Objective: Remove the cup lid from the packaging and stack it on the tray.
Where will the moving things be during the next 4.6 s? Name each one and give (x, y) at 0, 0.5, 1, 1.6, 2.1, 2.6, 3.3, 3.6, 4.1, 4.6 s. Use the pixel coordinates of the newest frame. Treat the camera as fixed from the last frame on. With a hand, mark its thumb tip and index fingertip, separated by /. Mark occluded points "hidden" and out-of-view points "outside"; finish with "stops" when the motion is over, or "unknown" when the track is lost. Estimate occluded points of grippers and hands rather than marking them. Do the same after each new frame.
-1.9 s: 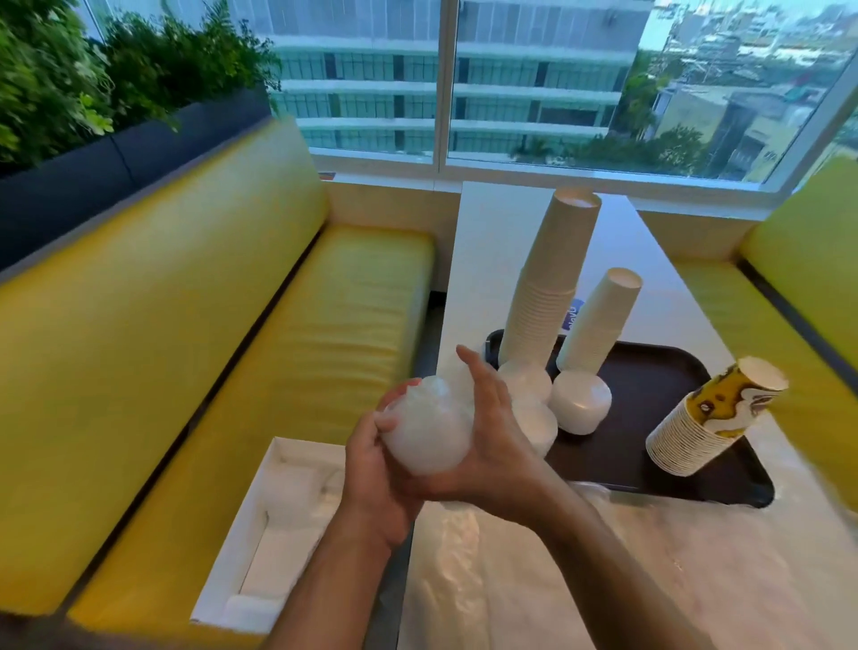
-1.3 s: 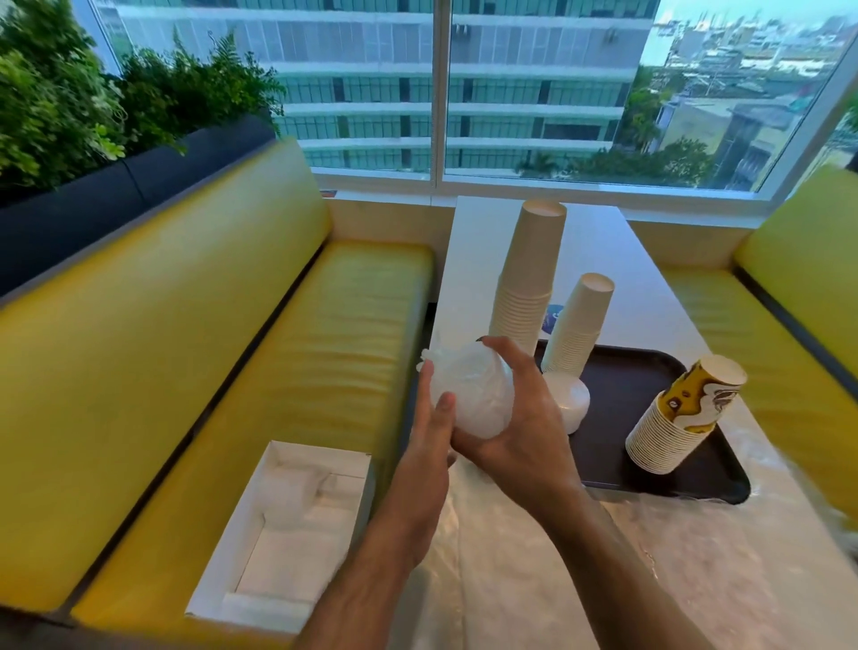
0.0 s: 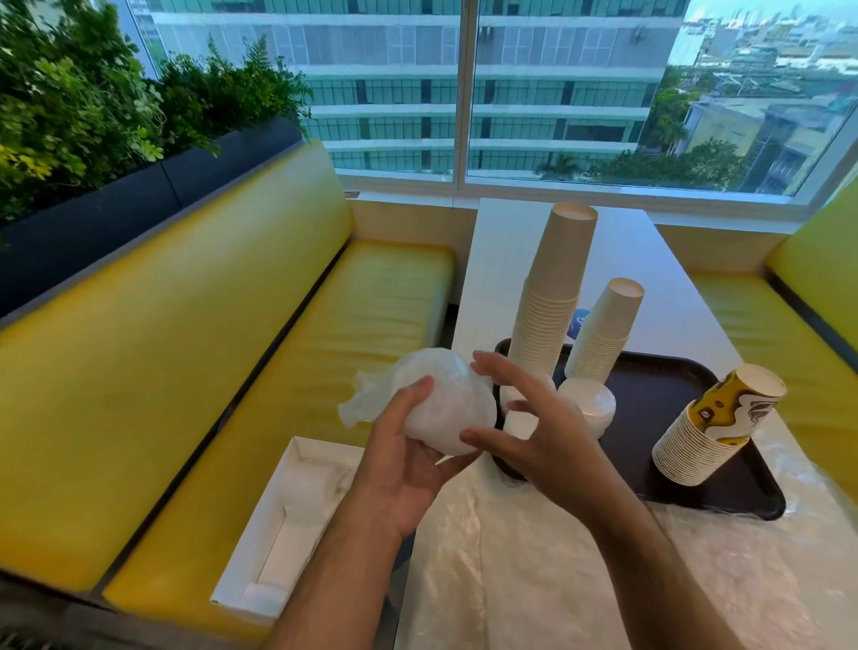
clear plastic sleeve of cup lids: (440, 399) (428, 399) (434, 388) (428, 386) (433, 389) (438, 393) (490, 373) (486, 393) (503, 369) (484, 377)
left hand: (443, 381)/(442, 385) (413, 382)/(451, 384) (398, 383)/(461, 372) (425, 375)/(459, 367) (415, 373)/(446, 375) (432, 397)/(456, 378) (501, 418)/(489, 384) (432, 357)/(423, 334) (516, 409)/(486, 358) (493, 384)/(468, 336)
right hand: (462, 436)/(474, 349) (466, 406)/(456, 380) (455, 433)/(472, 380) (469, 435)/(474, 402) (461, 415)/(473, 376) (480, 411)/(478, 384) (483, 391)/(511, 342) (496, 409)/(500, 345) (512, 378)/(509, 344) (501, 392)/(494, 348)

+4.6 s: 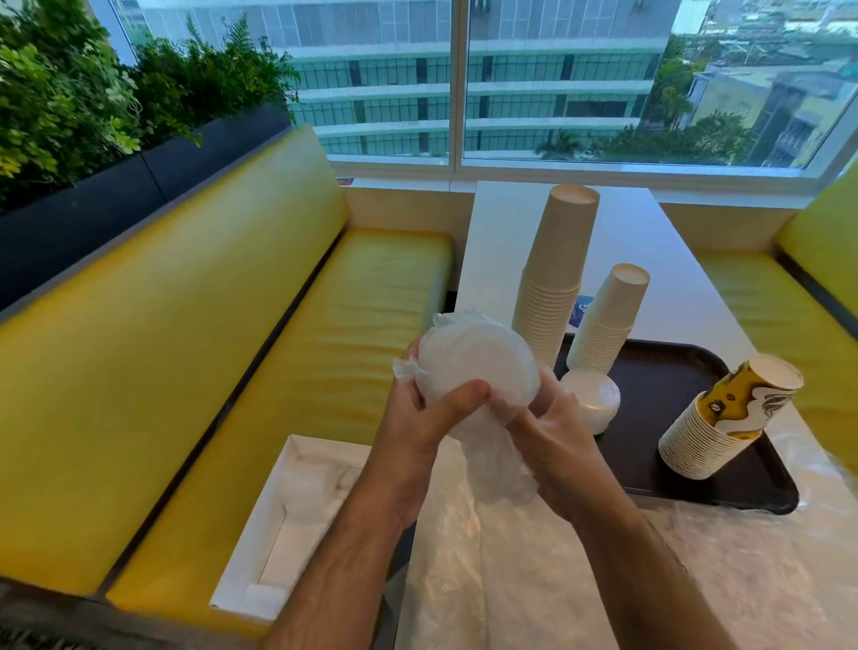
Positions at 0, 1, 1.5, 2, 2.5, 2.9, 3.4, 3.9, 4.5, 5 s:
clear plastic sleeve of cup lids: (477, 382) (441, 399) (455, 413) (465, 417) (492, 433) (489, 433) (500, 442) (499, 441) (496, 443) (512, 450)
translucent plastic cup lid: hidden hidden (475, 382) (488, 379) (530, 359) (593, 355) (600, 458) (586, 457) (574, 456) (597, 454)
left hand: (486, 391)/(461, 336) (445, 372)/(411, 340) (429, 367)/(430, 344) (445, 375)/(432, 346) (491, 379)/(468, 353) (492, 400)/(461, 363) (494, 405)/(469, 370) (498, 403)/(465, 368) (497, 408)/(462, 372) (537, 421)/(492, 373)
right hand: (495, 400)/(487, 349) (513, 395)/(487, 369) (488, 384)/(493, 337) (499, 386)/(501, 345) (551, 374)/(542, 345) (598, 362)/(597, 352) (600, 476)/(599, 466) (584, 470)/(576, 457) (581, 465)/(582, 450) (542, 417)/(542, 370)

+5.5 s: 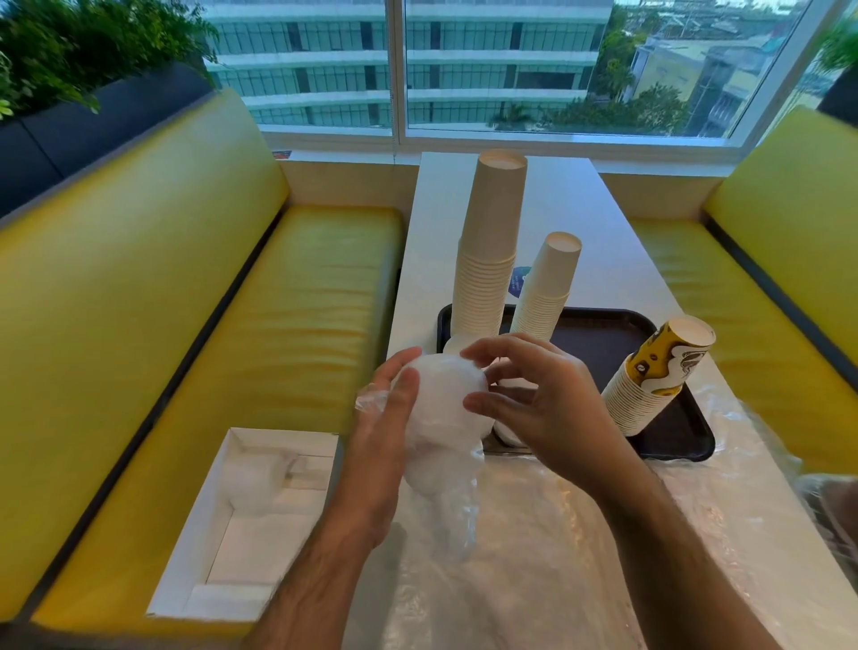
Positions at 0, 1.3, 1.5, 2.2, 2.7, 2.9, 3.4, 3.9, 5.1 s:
clear plastic sleeve of cup lids: (444, 426) (442, 426) (447, 429) (428, 420) (421, 420) (421, 421) (419, 418) (423, 424) (425, 433)
translucent plastic cup lid: hidden (478, 377) (473, 384) (532, 416) (519, 417) (517, 418) (515, 417) (508, 425) (508, 425)
left hand: (414, 366)/(424, 348) (414, 374)/(406, 347) (417, 369)/(410, 343) (398, 368)/(388, 347) (389, 370)/(380, 348) (389, 368)/(380, 347) (388, 368)/(378, 345) (409, 372)/(394, 349) (407, 376)/(413, 347)
right hand: (466, 398)/(464, 352) (472, 411)/(472, 373) (462, 434)/(464, 378) (517, 441)/(535, 410) (506, 443)/(523, 414) (502, 434)/(522, 417) (496, 432)/(518, 431) (520, 399)/(526, 383) (454, 413)/(463, 372)

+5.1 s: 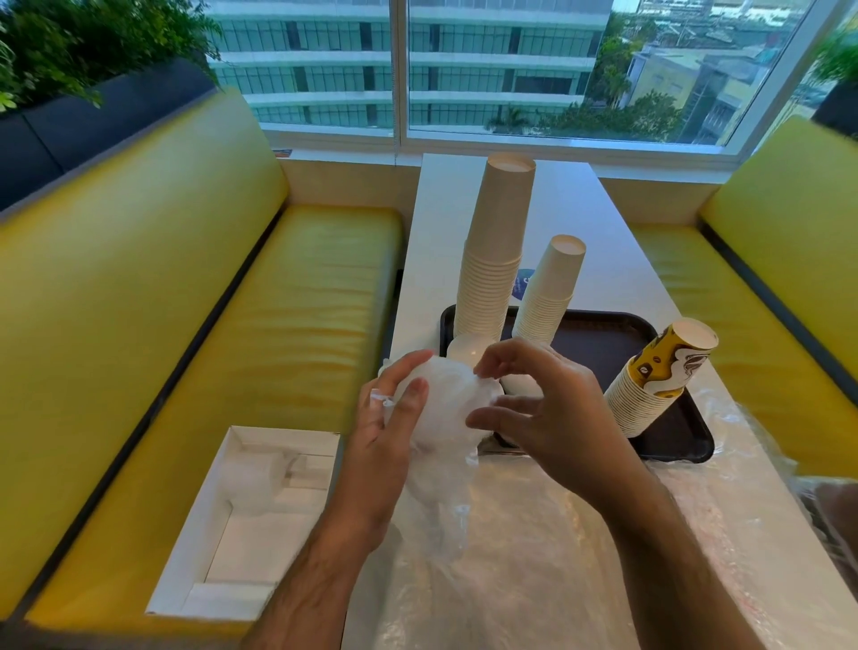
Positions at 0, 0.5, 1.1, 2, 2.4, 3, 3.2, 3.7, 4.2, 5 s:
clear plastic sleeve of cup lids: (438, 432) (453, 436) (458, 432) (442, 416) (447, 416) (451, 424) (454, 426) (456, 428) (463, 434) (461, 446)
translucent plastic cup lid: (464, 395) (489, 383) (512, 383) (526, 411) (524, 412) (525, 419) stops
left hand: (421, 374)/(426, 346) (405, 370)/(428, 350) (440, 380)/(429, 346) (423, 373)/(412, 345) (427, 375)/(416, 345) (436, 381)/(422, 346) (438, 383)/(426, 348) (462, 384)/(435, 351) (438, 385)/(458, 354) (414, 387)/(437, 364)
right hand: (467, 412)/(478, 371) (480, 401)/(485, 383) (487, 427)/(507, 376) (506, 435)/(525, 415) (509, 440)/(523, 414) (529, 400)/(550, 372) (521, 399)/(539, 359) (513, 367)/(509, 334) (468, 426)/(464, 362) (507, 378)/(506, 343)

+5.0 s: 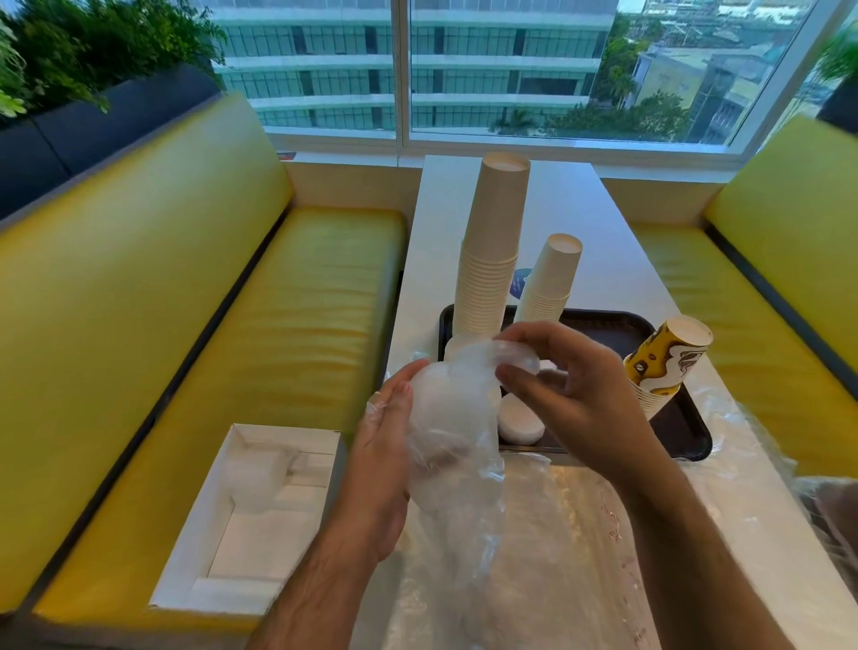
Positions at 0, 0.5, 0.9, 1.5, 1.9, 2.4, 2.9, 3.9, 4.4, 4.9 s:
clear plastic sleeve of cup lids: (453, 440) (456, 446) (448, 435) (439, 432) (445, 432) (475, 446) (526, 473) (428, 469) (434, 457) (446, 449)
translucent plastic cup lid: (493, 362) (478, 394) (548, 369) (524, 410) (522, 411) (520, 416) (520, 416) (520, 416) (520, 416) hidden
translucent plastic cup lid: hidden hidden hidden hidden hidden hidden hidden (448, 422) (554, 399) (523, 408)
left hand: (406, 382)/(430, 359) (409, 373)/(432, 352) (399, 372)/(422, 352) (390, 372)/(409, 352) (395, 372)/(416, 352) (430, 380)/(449, 361) (496, 415)/(504, 378) (416, 411)/(415, 369) (414, 414)/(411, 373) (428, 411)/(426, 370)
right hand: (497, 373)/(496, 338) (470, 441)/(478, 391) (527, 398)/(549, 362) (509, 432)/(525, 405) (505, 432)/(523, 405) (531, 391)/(540, 374) (525, 444)/(517, 393) (437, 475)/(448, 424) (527, 427)/(554, 395) (507, 429)/(525, 400)

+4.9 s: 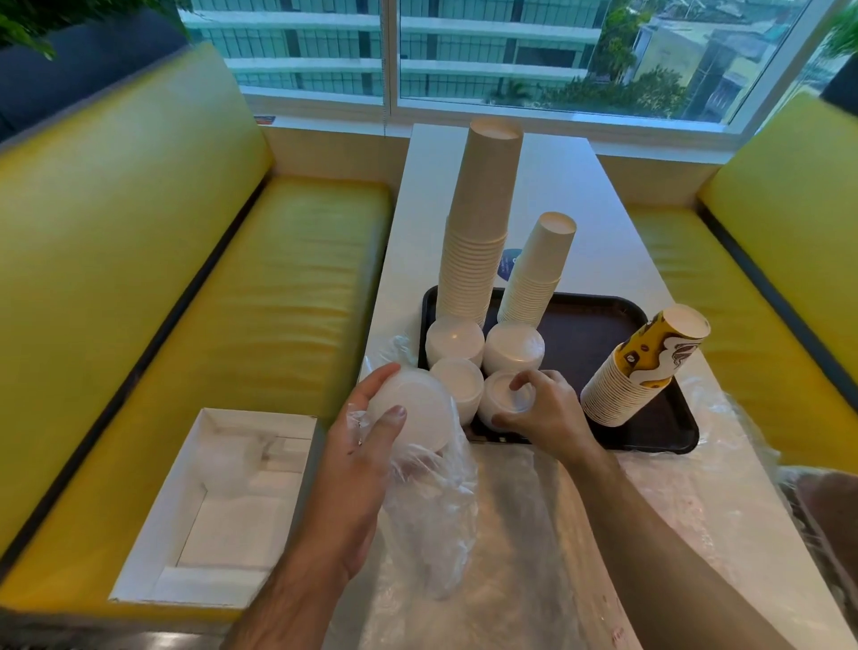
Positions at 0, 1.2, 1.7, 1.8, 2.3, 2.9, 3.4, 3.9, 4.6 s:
clear plastic sleeve of cup lids: (420, 449) (426, 456) (427, 458) (430, 458) (452, 451) (464, 464) (477, 468) (477, 469) (447, 452)
translucent plastic cup lid: hidden hidden hidden hidden hidden (475, 408) (497, 402) (493, 409) (513, 387)
left hand: (401, 406)/(400, 362) (409, 412)/(409, 368) (407, 414)/(406, 369) (410, 413)/(410, 370) (452, 396)/(429, 354) (417, 398)/(430, 369) (424, 398)/(449, 369) (466, 417)/(455, 365) (439, 423)/(432, 368)
right hand: (490, 421)/(509, 390) (500, 365)/(518, 331) (499, 362)/(511, 335) (500, 358)/(511, 325) (451, 418)/(443, 363) (478, 419)/(480, 374) (485, 435)/(496, 404) (483, 454)/(492, 403) (495, 415)/(512, 381)

